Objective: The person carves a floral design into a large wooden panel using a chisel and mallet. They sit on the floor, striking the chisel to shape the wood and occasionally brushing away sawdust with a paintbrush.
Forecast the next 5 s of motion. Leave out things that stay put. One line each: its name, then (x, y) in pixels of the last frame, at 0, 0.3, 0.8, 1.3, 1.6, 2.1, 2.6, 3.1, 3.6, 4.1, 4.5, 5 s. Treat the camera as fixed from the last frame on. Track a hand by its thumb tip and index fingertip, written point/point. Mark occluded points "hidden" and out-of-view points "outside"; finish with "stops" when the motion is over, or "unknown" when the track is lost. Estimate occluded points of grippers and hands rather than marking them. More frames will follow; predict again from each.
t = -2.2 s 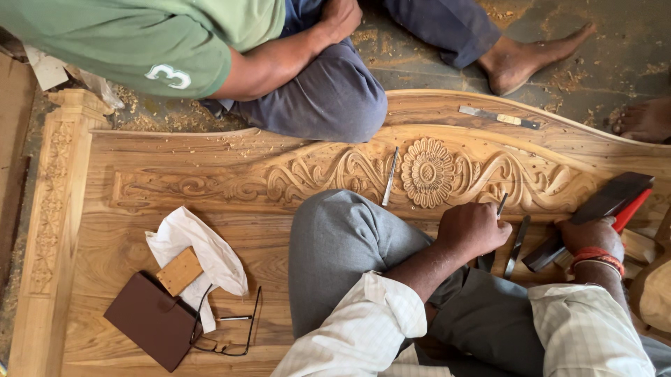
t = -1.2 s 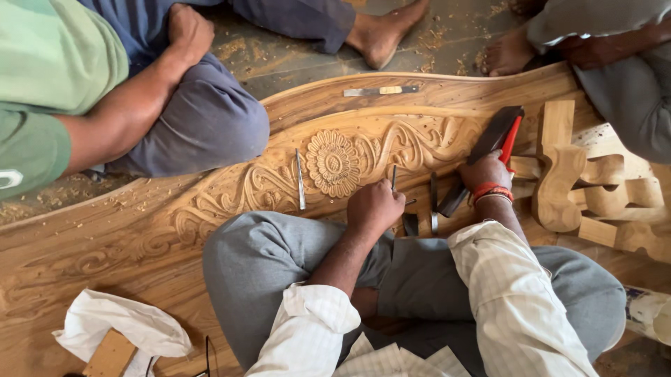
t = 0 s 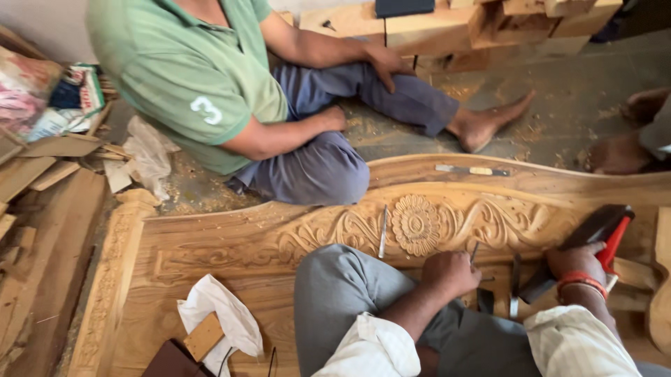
thin steel carving chisel: (474, 254) (468, 251) (467, 247) (467, 245) (468, 244) (466, 240) (452, 221) (440, 236) stops
dark wooden bar mallet: (577, 250) (567, 244) (565, 240) (564, 238) (551, 245) (549, 257) (556, 251) (563, 238) stops
left hand: (478, 271)/(466, 266) (472, 268)/(459, 263) (470, 268)/(456, 263) (470, 267)/(457, 260) (472, 265)/(458, 260) (466, 263)/(458, 260) (454, 238)/(446, 232) (589, 340)/(584, 300) outside outside outside outside
right hand: (521, 234)/(574, 222) (521, 234)/(568, 224) (536, 239)/(576, 233) (540, 241)/(573, 238) (533, 244)/(561, 242) (538, 243)/(560, 244) (549, 240)/(563, 244) (625, 210)/(606, 216) outside outside outside outside

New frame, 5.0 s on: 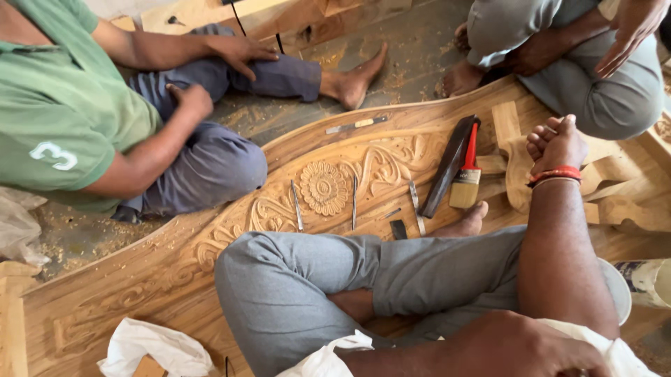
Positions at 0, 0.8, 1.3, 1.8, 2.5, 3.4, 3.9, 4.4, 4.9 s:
left hand: (585, 375)/(593, 372) (573, 345)/(564, 331) (577, 359)/(569, 333) (538, 350)/(531, 340) (515, 327)/(500, 317) (223, 302)/(226, 299) (280, 310)/(279, 304) (279, 295)/(268, 280) (267, 298)/(270, 289)
right hand: (574, 114)/(551, 121) (502, 129)/(497, 137) (474, 146)/(479, 156) (483, 133)/(486, 136) (463, 135)/(466, 126) (353, 212)/(365, 210) (364, 202)/(373, 206) (354, 205)/(362, 209) (347, 209)/(355, 212)

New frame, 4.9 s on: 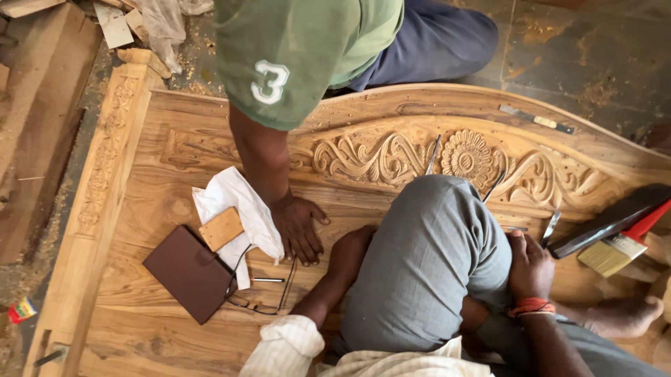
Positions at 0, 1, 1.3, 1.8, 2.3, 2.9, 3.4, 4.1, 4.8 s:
left hand: (376, 238)/(379, 230) (375, 210)/(369, 182) (374, 206)/(370, 178) (352, 209)/(333, 174) (360, 208)/(360, 178) (390, 216)/(385, 193) (429, 227)/(431, 200) (383, 218)/(380, 185) (387, 166)/(380, 149)
right hand: (518, 230)/(513, 234) (527, 254)/(521, 260) (525, 252)/(520, 260) (512, 239)/(508, 239) (508, 235)/(504, 236) (513, 234)/(505, 237) (500, 249)/(517, 230) (517, 223)/(533, 189) (519, 221)/(532, 185)

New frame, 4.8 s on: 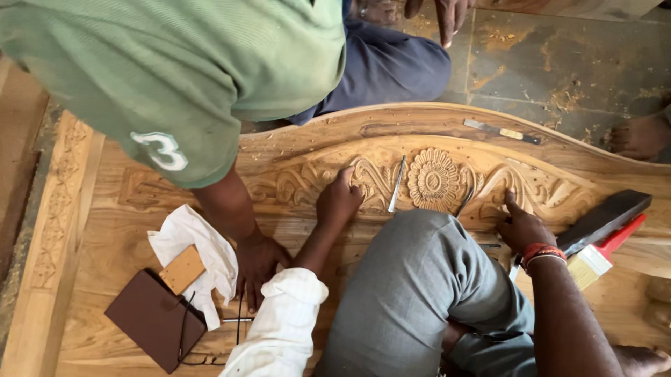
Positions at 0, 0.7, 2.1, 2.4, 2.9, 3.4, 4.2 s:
left hand: (358, 185)/(349, 167) (343, 181)/(348, 168) (346, 234)/(359, 234) (336, 245)/(350, 250) (332, 226)/(336, 209) (492, 297)/(501, 284) (502, 306)/(502, 294)
right hand: (497, 227)/(508, 189) (497, 225)/(505, 188) (496, 231)/(504, 203) (483, 240)/(483, 212) (622, 289)/(635, 239) (566, 284)/(573, 258) (578, 289)/(583, 253)

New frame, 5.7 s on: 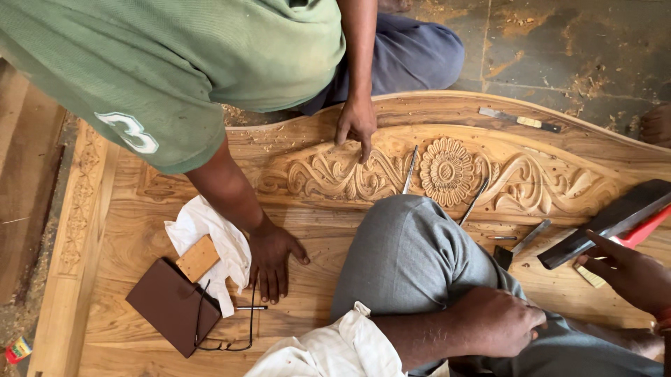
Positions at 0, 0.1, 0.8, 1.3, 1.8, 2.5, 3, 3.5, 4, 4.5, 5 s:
thin steel carving chisel: (474, 200) (474, 200) (474, 200) (474, 200) (474, 200) (474, 200) (474, 200) (474, 200) (509, 196) (510, 150) (515, 143)
dark wooden bar mallet: (608, 223) (608, 223) (608, 223) (608, 223) (608, 223) (608, 223) (608, 223) (608, 223) (620, 250) outside (641, 163)
left hand: (533, 337)/(529, 329) (531, 336)/(529, 326) (414, 221)/(427, 207) (357, 153)/(363, 161) (369, 167)/(363, 178) (287, 186)/(321, 159) (461, 196)/(468, 170) (498, 222)/(481, 205) (517, 206)/(505, 211) (534, 152)/(522, 150) (542, 154)/(535, 149)
right hand: (581, 259)/(589, 229) (581, 259)/(589, 230) (594, 273)/(598, 247) (602, 270)/(609, 249) (604, 281)/(611, 259) (609, 284)/(615, 261) (645, 288)/(662, 262) (618, 270)/outside (601, 248)/(635, 256) (668, 212)/outside outside

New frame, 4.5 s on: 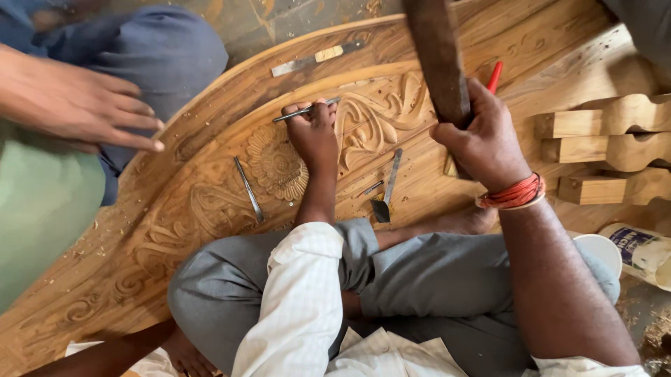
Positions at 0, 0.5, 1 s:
dark wooden bar mallet: (443, 73) (377, 92) (330, 69)
right hand: (432, 124)/(439, 98) (408, 109)/(402, 68) (327, 81)/(292, 65)

